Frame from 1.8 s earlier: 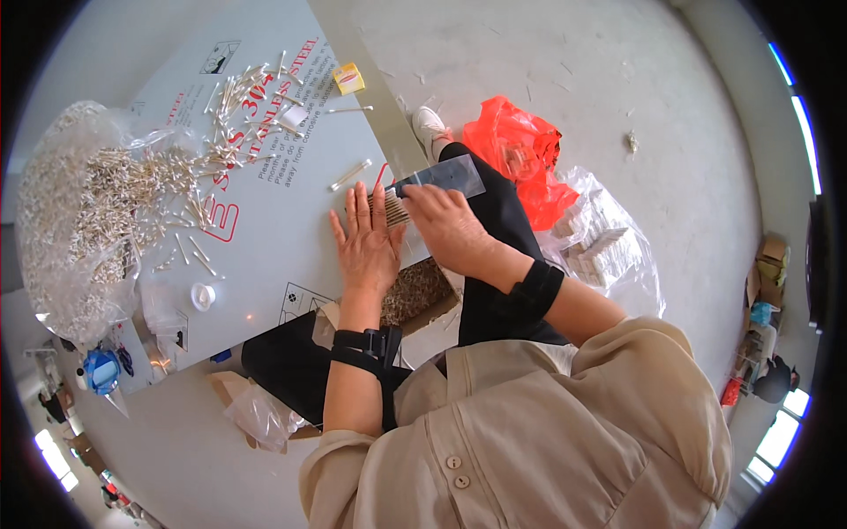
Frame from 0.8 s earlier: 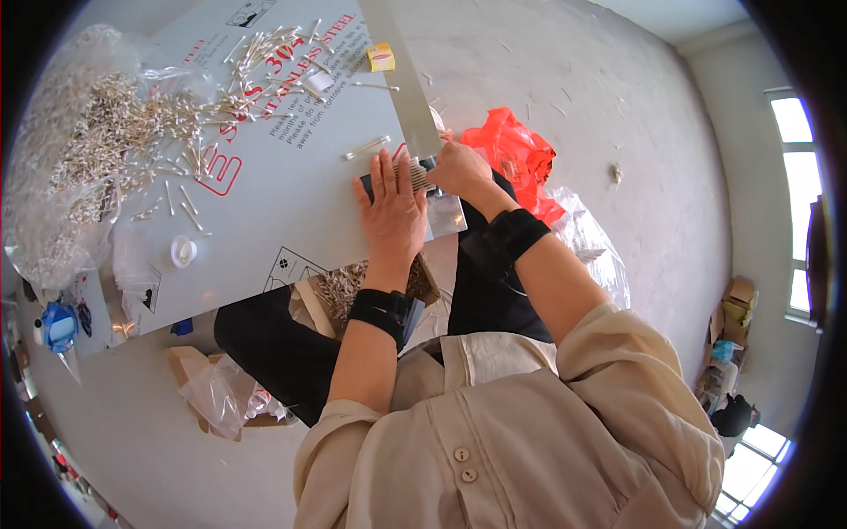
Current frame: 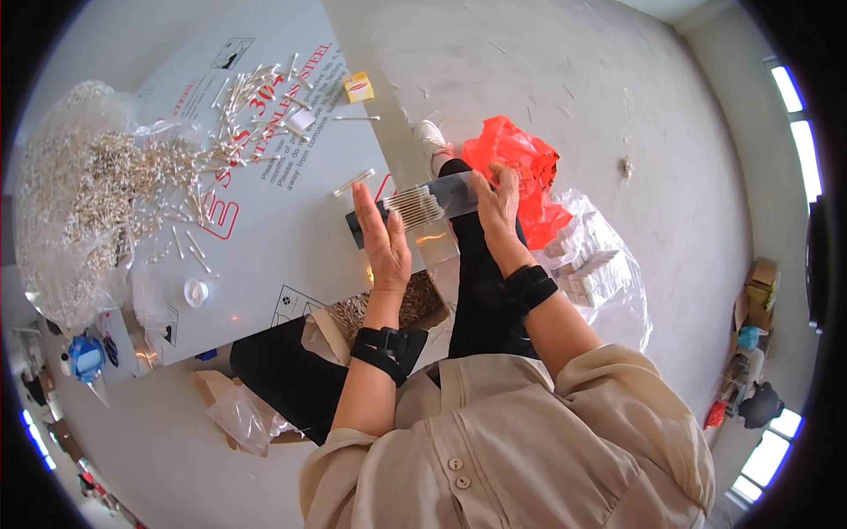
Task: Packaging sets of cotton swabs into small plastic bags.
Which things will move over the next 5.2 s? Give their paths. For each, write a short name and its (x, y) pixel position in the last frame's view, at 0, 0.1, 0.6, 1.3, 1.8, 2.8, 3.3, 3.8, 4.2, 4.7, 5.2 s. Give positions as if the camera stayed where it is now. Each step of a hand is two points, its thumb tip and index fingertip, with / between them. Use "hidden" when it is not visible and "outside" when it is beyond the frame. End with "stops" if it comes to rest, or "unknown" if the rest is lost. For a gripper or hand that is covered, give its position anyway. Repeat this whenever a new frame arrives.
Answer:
small clear plastic bag: (447, 197) (443, 198) (439, 199) (430, 201) (434, 206) (452, 193) (452, 193) (452, 193) (445, 196) (423, 206) (425, 206)
row of cotton swabs: (412, 208) (412, 206) (439, 197) (438, 198) (430, 203) (434, 192) (434, 192) (434, 192) (434, 200) (424, 206) (425, 206)
yellow and white label card: (302, 119) (302, 119) (302, 119) (302, 119) (306, 128) (302, 139) (315, 153) (402, 210) (407, 236) (401, 215) (402, 211)
left hand: (404, 213)/(370, 182) (394, 208)/(363, 181) (408, 204)/(381, 176) (402, 207)/(374, 177) (316, 132)/(309, 117) (302, 150)/(292, 133) (308, 156)/(297, 149) (390, 226)/(379, 208) (395, 236)/(387, 226) (383, 216)/(380, 202) (383, 210)/(380, 198)
right hand: (470, 172)/(475, 171) (465, 175)/(463, 180) (439, 187)/(434, 194) (435, 188)/(427, 197) (464, 183)/(443, 189) (407, 160)/(409, 159) (385, 185)/(386, 189) (394, 215)/(394, 228) (455, 201)/(471, 187) (427, 194)/(430, 185) (426, 193)/(428, 186)

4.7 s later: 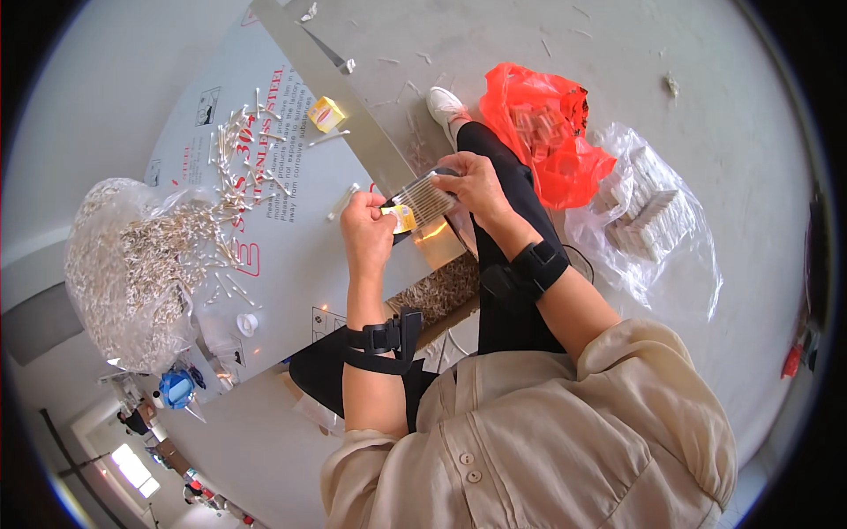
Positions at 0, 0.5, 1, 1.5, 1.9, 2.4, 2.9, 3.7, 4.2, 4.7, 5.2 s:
row of cotton swabs: (425, 200) (425, 200) (424, 201) (426, 202) (425, 199) (426, 198) (406, 209) (417, 201) stops
dark flat metal plate: (392, 221) (392, 221) (392, 221) (392, 221) (392, 221) (366, 235) (345, 246) (301, 255) stops
yellow and white label card: (398, 218) (399, 214) (409, 208) (418, 203) stops
row of cotton swabs: hidden hidden hidden hidden hidden hidden hidden (253, 190) (312, 202) (312, 223) (307, 223)
left hand: (390, 217)/(383, 203) (389, 211)/(383, 199) (402, 210)/(383, 197) (401, 206)/(386, 191) (408, 205)/(391, 192) (404, 204)/(393, 192) (276, 276)/(266, 275) (248, 198)/(248, 183) (311, 218)/(301, 210) (314, 240)/(277, 223) (296, 226)/(289, 224)
right hand: (433, 180)/(437, 168) (431, 179)/(433, 171) (429, 179)/(431, 174) (430, 179)/(431, 175) (431, 179)/(431, 173) (438, 178)/(436, 174) (419, 189)/(408, 166) (362, 239)/(360, 237) (359, 240)/(358, 238) (334, 222)/(312, 184) (327, 226)/(316, 213)

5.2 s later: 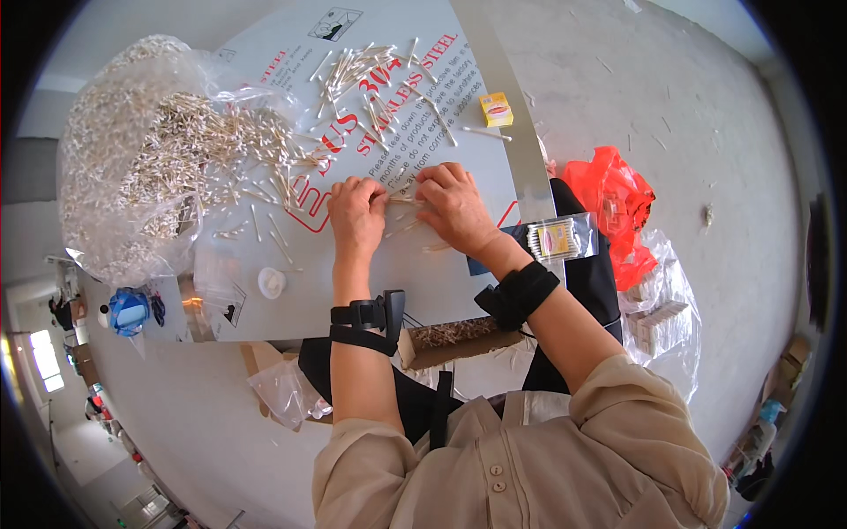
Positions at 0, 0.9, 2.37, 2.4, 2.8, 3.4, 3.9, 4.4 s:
row of cotton swabs: (402, 201) (420, 222) (428, 228) (429, 228) (433, 239) (458, 237) stops
left hand: (384, 198)/(380, 192) (394, 209)/(385, 206) (389, 217)/(378, 216) (390, 224)/(378, 224) (377, 211)/(372, 209) (458, 247)/(437, 204) (472, 256)/(441, 210) (477, 253)/(442, 208)
right hand: (424, 215)/(422, 195) (452, 252)/(454, 242) (440, 206)/(429, 184) (438, 207)/(427, 186) (433, 200)/(434, 203) (474, 217)/(472, 194) (465, 214)/(464, 188) (455, 180)/(460, 178)

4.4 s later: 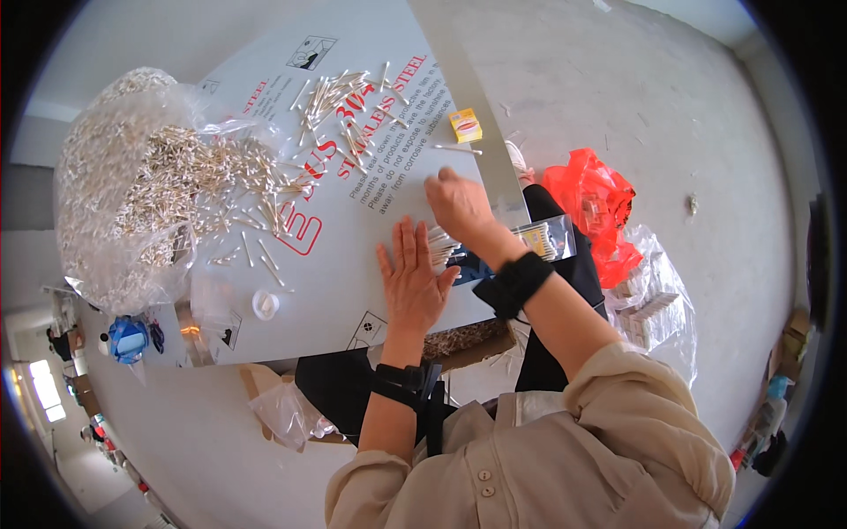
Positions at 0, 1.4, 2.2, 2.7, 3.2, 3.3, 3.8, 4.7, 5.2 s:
row of cotton swabs: (439, 247) (438, 262) (453, 256) (444, 254) (459, 255) (451, 254) (450, 259) (456, 255) (457, 253)
left hand: (459, 265)/(423, 224) (411, 258)/(384, 231) (468, 276)/(431, 232) (420, 249)/(396, 218) (461, 271)/(430, 230) (479, 291)/(455, 244) (439, 258)/(398, 222) (476, 290)/(440, 237) unknown
right hand: (434, 196)/(438, 194) (462, 243)/(460, 216) (482, 233)/(468, 209) (473, 228)/(461, 205) (488, 222)/(470, 203) (490, 222)/(470, 203) (485, 230)/(469, 206) (489, 270)/(487, 266) (486, 266)/(483, 262)

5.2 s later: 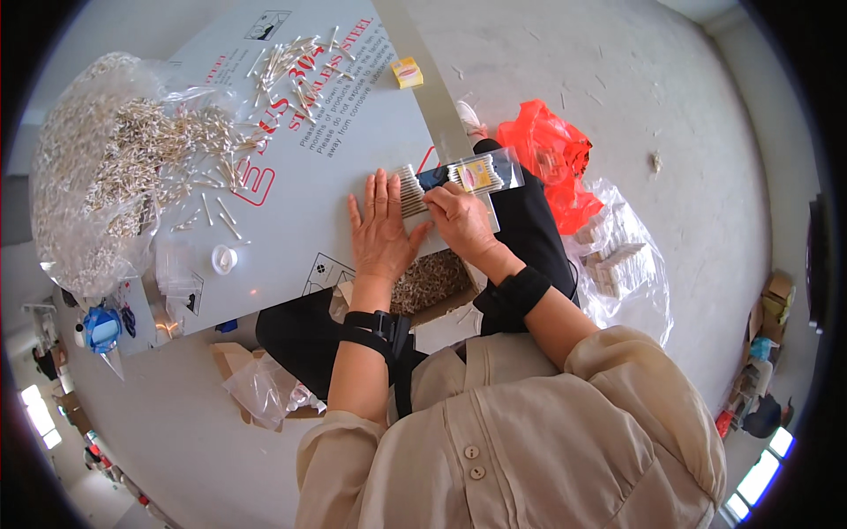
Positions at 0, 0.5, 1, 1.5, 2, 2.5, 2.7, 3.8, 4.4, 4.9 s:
right hand: (433, 205)/(430, 201) (432, 204)/(426, 195) (430, 207)/(427, 200) (428, 200)/(425, 187) (428, 202)/(425, 191) (427, 198)/(425, 188) (428, 189)/(420, 175) (407, 157)/(401, 149) (430, 216)/(415, 196) (440, 215)/(425, 197)

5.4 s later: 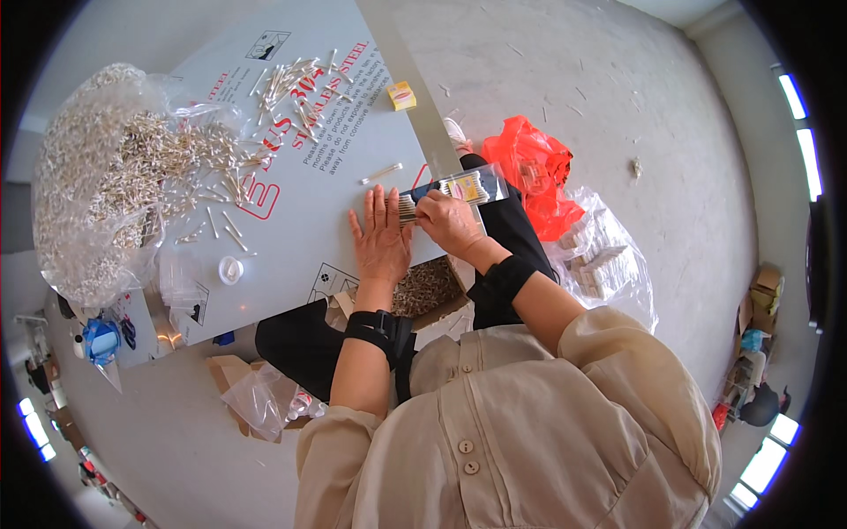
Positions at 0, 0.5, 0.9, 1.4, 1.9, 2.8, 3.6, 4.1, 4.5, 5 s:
right hand: (419, 219)/(423, 217) (418, 220)/(425, 215) (423, 208)/(426, 209) (420, 201)/(417, 185) (408, 208)/(404, 182) (434, 225)/(422, 208) (424, 212)/(426, 212) (441, 211)/(436, 204) (427, 205)/(422, 180) (431, 198)/(420, 180)

